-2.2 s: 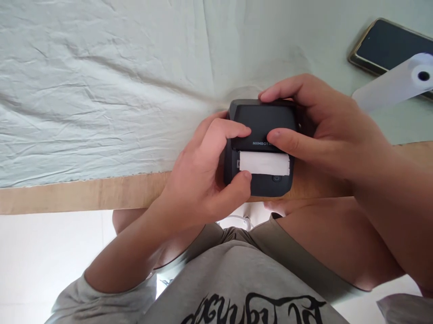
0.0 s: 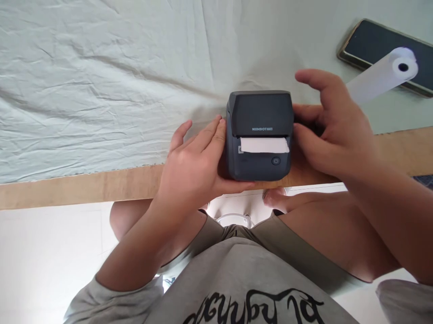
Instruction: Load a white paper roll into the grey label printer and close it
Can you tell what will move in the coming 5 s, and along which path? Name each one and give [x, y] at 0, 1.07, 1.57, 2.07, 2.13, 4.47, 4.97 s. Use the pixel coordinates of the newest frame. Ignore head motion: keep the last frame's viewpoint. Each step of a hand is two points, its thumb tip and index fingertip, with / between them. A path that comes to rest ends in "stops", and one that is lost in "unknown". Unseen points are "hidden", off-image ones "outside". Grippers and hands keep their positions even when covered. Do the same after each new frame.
white paper roll with wide black core: [264, 145] [264, 145] [260, 125] [397, 31] [392, 36] [309, 79] [309, 79]
left hand: [271, 188]/[233, 122] [255, 167]/[235, 118] [253, 164]/[232, 118] [254, 164]/[225, 119] [254, 163]/[225, 119] [251, 163]/[234, 119] [253, 163]/[231, 118]
right hand: [291, 131]/[285, 80] [275, 99]/[270, 103] [271, 119]/[261, 108] [329, 66]/[339, 49] [322, 70]/[339, 58] unknown

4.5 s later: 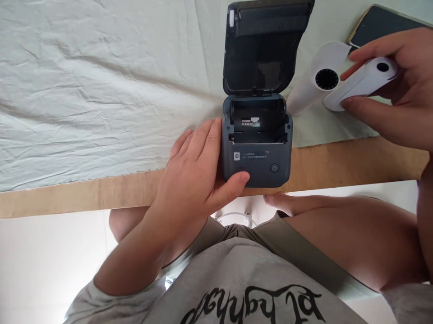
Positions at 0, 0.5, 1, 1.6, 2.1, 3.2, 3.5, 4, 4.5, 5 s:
white paper roll with narrow core: hidden hidden [292, 110] [266, 107] [257, 130] [261, 151] [261, 151] [263, 148] [271, 142] [262, 142]
left hand: [249, 170]/[230, 121] [250, 171]/[228, 121] [252, 170]/[228, 120] [251, 173]/[224, 122] [248, 177]/[243, 122] [245, 172]/[245, 134] [245, 172]/[245, 133] [253, 188]/[246, 129] [250, 183]/[253, 126] [232, 180]/[245, 127]

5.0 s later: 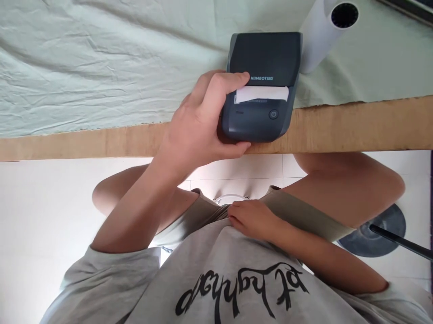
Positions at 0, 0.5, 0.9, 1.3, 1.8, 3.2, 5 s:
grey label printer: [261, 86] [263, 91] [260, 94] [260, 92] [260, 93] [260, 95] [260, 77]
left hand: [229, 143]/[247, 80] [234, 141]/[248, 85] [232, 142]/[243, 83] [232, 142]/[244, 84] [234, 142]/[244, 83] [242, 143]/[231, 74] [255, 131]/[244, 59]
right hand: [226, 230]/[228, 214] [213, 227]/[214, 216] stops

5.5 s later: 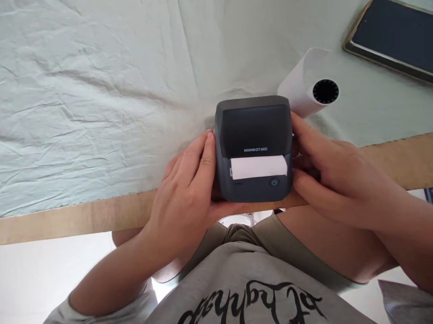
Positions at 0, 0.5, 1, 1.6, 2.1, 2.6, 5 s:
left hand: [254, 199]/[227, 128] [239, 227]/[219, 144] [190, 180]/[193, 223] [245, 202]/[225, 131] [251, 200]/[228, 130] [248, 199]/[223, 131] [250, 199]/[239, 146]
right hand: [290, 167]/[264, 113] [287, 171]/[262, 117] [287, 172]/[263, 118] [290, 171]/[265, 116] [295, 170]/[256, 130] [297, 171]/[259, 129] unknown

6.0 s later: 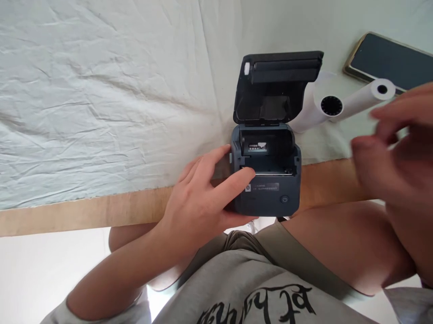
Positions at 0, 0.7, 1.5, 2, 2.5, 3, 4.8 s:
white paper roll with wide black core: [318, 107] [312, 127] [310, 131] [311, 132] [321, 128] hidden [270, 184]
left hand: [254, 199]/[250, 175] [263, 210]/[247, 142] [257, 195]/[239, 135] [256, 195]/[238, 135] [255, 194]/[240, 135] [260, 200]/[241, 136] [251, 190]/[240, 123]
right hand: [392, 106]/[382, 84] [291, 148]/[307, 113] [301, 149]/[290, 129] [298, 148]/[288, 122] [310, 142]/[307, 97] unknown

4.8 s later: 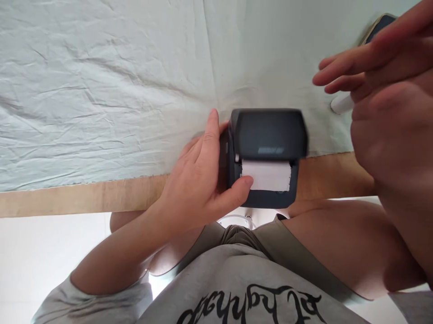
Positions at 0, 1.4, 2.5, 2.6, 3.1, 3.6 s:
left hand: [246, 181]/[238, 110] [256, 210]/[239, 132] [255, 205]/[240, 136] [256, 206]/[241, 140] [253, 204]/[238, 137] [218, 175]/[215, 158]

